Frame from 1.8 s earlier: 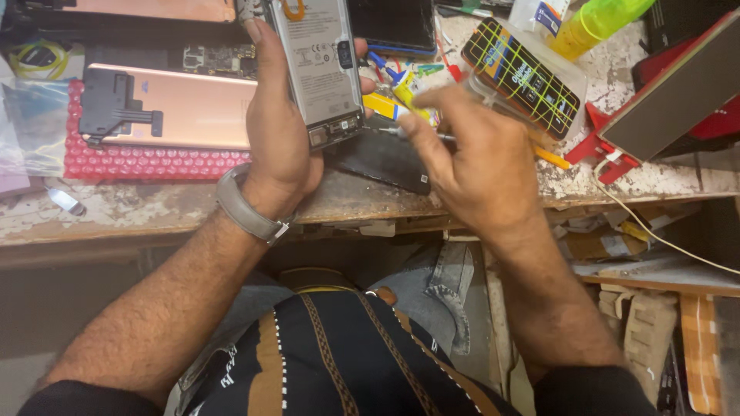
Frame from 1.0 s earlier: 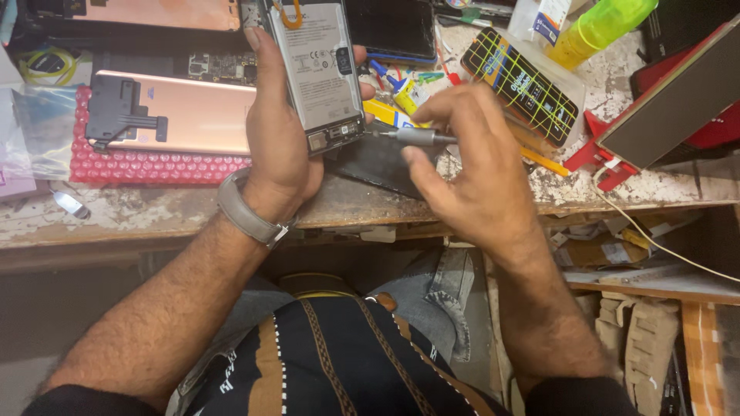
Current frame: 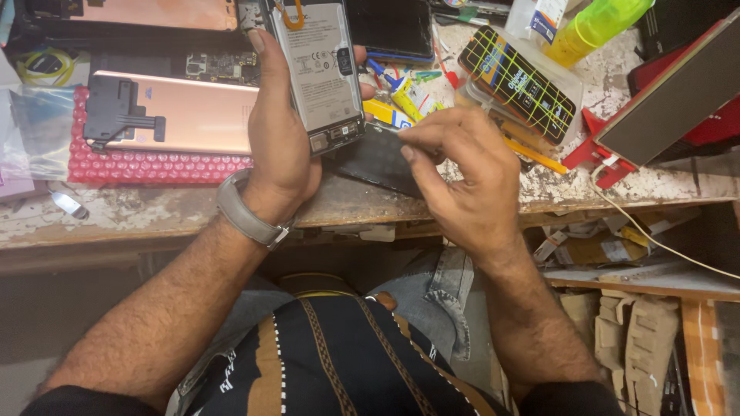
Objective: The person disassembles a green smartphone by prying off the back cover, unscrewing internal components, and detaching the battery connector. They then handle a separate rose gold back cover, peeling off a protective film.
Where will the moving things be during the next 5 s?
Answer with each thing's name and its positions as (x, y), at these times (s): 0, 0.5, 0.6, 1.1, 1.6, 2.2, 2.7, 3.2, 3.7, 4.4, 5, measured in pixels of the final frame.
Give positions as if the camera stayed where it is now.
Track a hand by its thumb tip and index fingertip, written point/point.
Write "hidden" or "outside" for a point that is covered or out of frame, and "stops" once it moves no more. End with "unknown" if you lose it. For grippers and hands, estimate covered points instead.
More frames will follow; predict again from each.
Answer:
silver precision screwdriver: (423, 144) (414, 137) (413, 137) (415, 131) (413, 132) (420, 132) (416, 126) (413, 126) (417, 136) (409, 133) (416, 138)
left hand: (246, 31)/(336, 28) (261, 31)/(350, 37) (262, 30)/(349, 37) (258, 29)/(346, 34) (258, 30)/(343, 35) (245, 27)/(337, 31) (244, 30)/(334, 28) (243, 30)/(334, 28) (239, 28)/(331, 25) (251, 34)/(340, 24) (250, 32)/(340, 28)
right hand: (407, 150)/(404, 134) (402, 147)/(400, 123) (401, 148)/(403, 120) (395, 131)/(406, 120) (387, 145)/(399, 110) (394, 132)/(413, 96) (396, 123)/(416, 102) (408, 133)/(406, 116) (414, 143)/(414, 126) (406, 139)/(413, 119) (414, 146)/(410, 129)

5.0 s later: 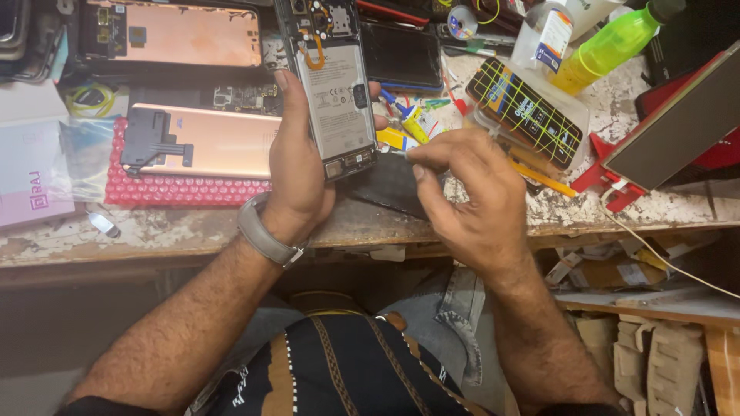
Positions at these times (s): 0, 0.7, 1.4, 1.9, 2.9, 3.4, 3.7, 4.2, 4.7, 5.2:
opened smartphone with exposed battery: (332, 88) (333, 87) (360, 85) (386, 80) (380, 100) (372, 93) (371, 93) (372, 94) (363, 89) (349, 84)
silver precision screwdriver: (423, 162) (424, 160) (447, 159) (448, 171) (452, 165) (439, 164) (438, 165) (440, 163) (457, 154) (410, 134)
left hand: (274, 70)/(353, 64) (273, 68)/(353, 64) (327, 86)/(375, 79) (361, 94)/(391, 77) (352, 71)/(396, 94) (336, 63)/(392, 84) (335, 63)/(392, 80) (335, 64)/(392, 81) (321, 58)/(384, 78) (302, 56)/(376, 79)
right hand: (422, 169)/(418, 154) (413, 165)/(418, 149) (450, 162)/(452, 150) (449, 164)/(449, 160) (449, 164)/(456, 155) (434, 165)/(443, 156) (436, 162)/(443, 155) (441, 161)/(444, 154) (470, 152)/(471, 144) (397, 142)/(404, 118)

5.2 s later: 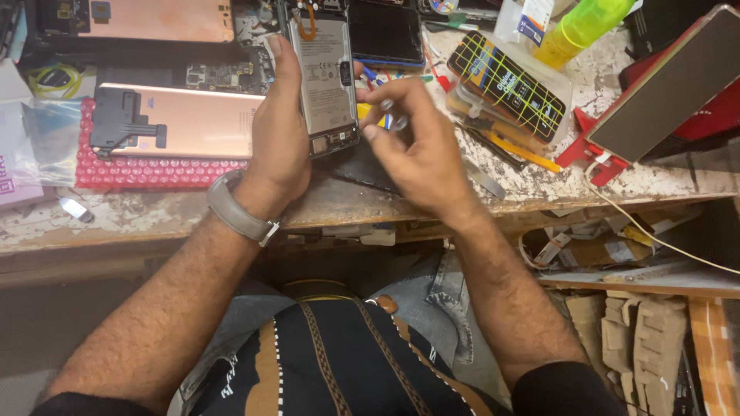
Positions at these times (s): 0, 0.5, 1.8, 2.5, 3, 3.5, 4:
opened smartphone with exposed battery: (323, 62) (329, 63) (320, 65) (320, 67) (327, 63) (292, 55) (288, 48)
silver precision screwdriver: (388, 116) (362, 137) (373, 159) (373, 163) (352, 168) (380, 143) (411, 112)
left hand: (269, 32)/(352, 58) (278, 44)/(337, 41) (262, 39)/(345, 54) (262, 39)/(344, 52) (278, 47)/(332, 42) (236, 38)/(303, 25) (215, 33)/(308, 17)
right hand: (376, 124)/(382, 98) (367, 140)/(362, 109) (355, 138)/(372, 120) (355, 141)/(374, 121) (365, 142)/(356, 128) (377, 139)/(378, 120) (393, 111)/(391, 114)

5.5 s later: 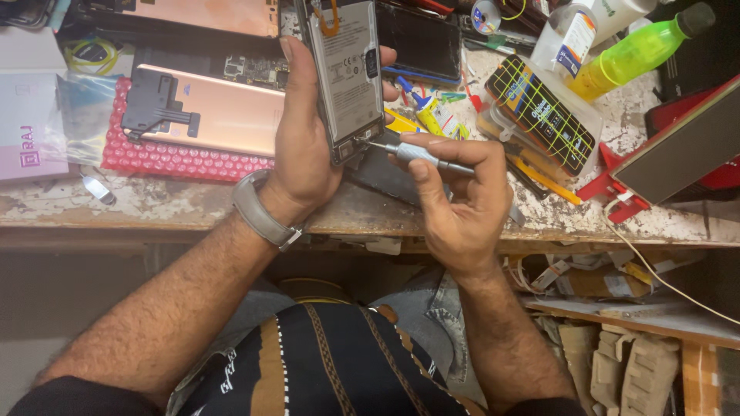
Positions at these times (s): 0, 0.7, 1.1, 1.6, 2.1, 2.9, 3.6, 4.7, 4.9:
opened smartphone with exposed battery: (346, 65) (348, 62) (348, 60) (346, 60) (346, 59) (341, 62) (386, 100) (349, 65) (348, 69)
silver precision screwdriver: (425, 157) (419, 151) (410, 150) (415, 147) (417, 146) (421, 150) (439, 160) (414, 119) hidden
left hand: (279, 39)/(373, 37) (286, 40)/(375, 39) (287, 37)/(368, 33) (285, 37)/(365, 38) (286, 34)/(367, 37) (282, 34)/(362, 35) (357, 60)/(411, 91) (283, 28)/(373, 38) (283, 27)/(377, 42)
right hand: (417, 162)/(439, 147) (416, 147)/(432, 148) (400, 158)/(418, 143) (406, 154)/(417, 125) (410, 149)/(422, 117) (424, 165)/(418, 150) (446, 172)/(444, 158) (417, 127)/(429, 114) (407, 148)/(412, 127)

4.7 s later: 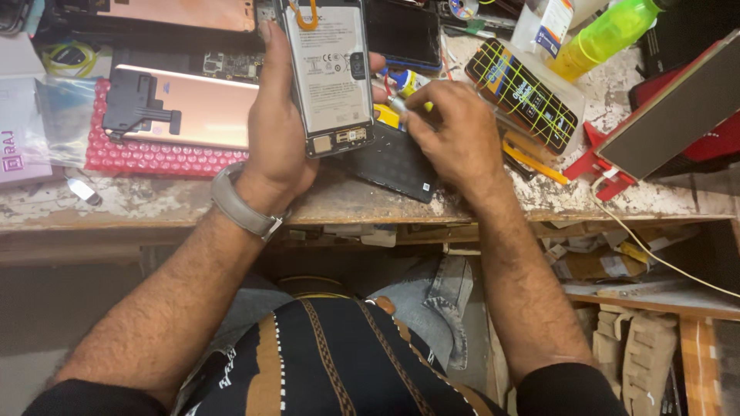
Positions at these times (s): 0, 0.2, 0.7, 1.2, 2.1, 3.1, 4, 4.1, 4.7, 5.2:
opened smartphone with exposed battery: (328, 55) (328, 60) (338, 63) (353, 71) (348, 72) (344, 68) (311, 54) (310, 55) (277, 63) (288, 76)
left hand: (258, 21)/(351, 27) (259, 20)/(355, 30) (271, 29)/(361, 37) (302, 34)/(384, 53) (291, 35)/(373, 50) (285, 29)/(373, 47) (235, 39)/(350, 33) (231, 45)/(348, 36) (209, 99)/(327, 49) (238, 127)/(339, 69)
right hand: (403, 115)/(414, 102) (393, 135)/(396, 114) (365, 160)/(367, 136) (356, 165)/(370, 144) (357, 170)/(365, 150) (355, 161)/(390, 124) (380, 164)/(394, 136) (381, 163)/(396, 136) (383, 165)/(391, 138) (356, 175)/(368, 161)

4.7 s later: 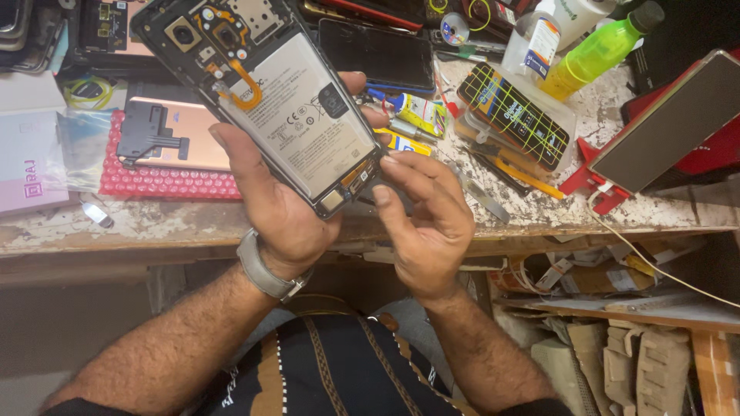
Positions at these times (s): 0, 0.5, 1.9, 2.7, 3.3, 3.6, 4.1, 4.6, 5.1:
opened smartphone with exposed battery: (275, 102) (286, 112) (350, 278) (353, 280) (349, 284) (350, 287) (341, 297) (337, 307) (335, 314)
left hand: (210, 139)/(323, 86) (238, 165)/(335, 103) (351, 256)/(364, 221) (356, 259)/(366, 230) (357, 259)/(366, 237) (359, 261)/(367, 241) (356, 273)/(369, 246) (356, 281)/(368, 238) (357, 285)/(371, 249)
right hand: (379, 192)/(387, 166) (354, 203)/(364, 189) (372, 235)/(382, 216) (376, 237)/(386, 221) (378, 238)/(387, 222) (377, 242)/(386, 222) (387, 261)/(377, 240) (382, 256)/(373, 234) (382, 264)/(372, 244)

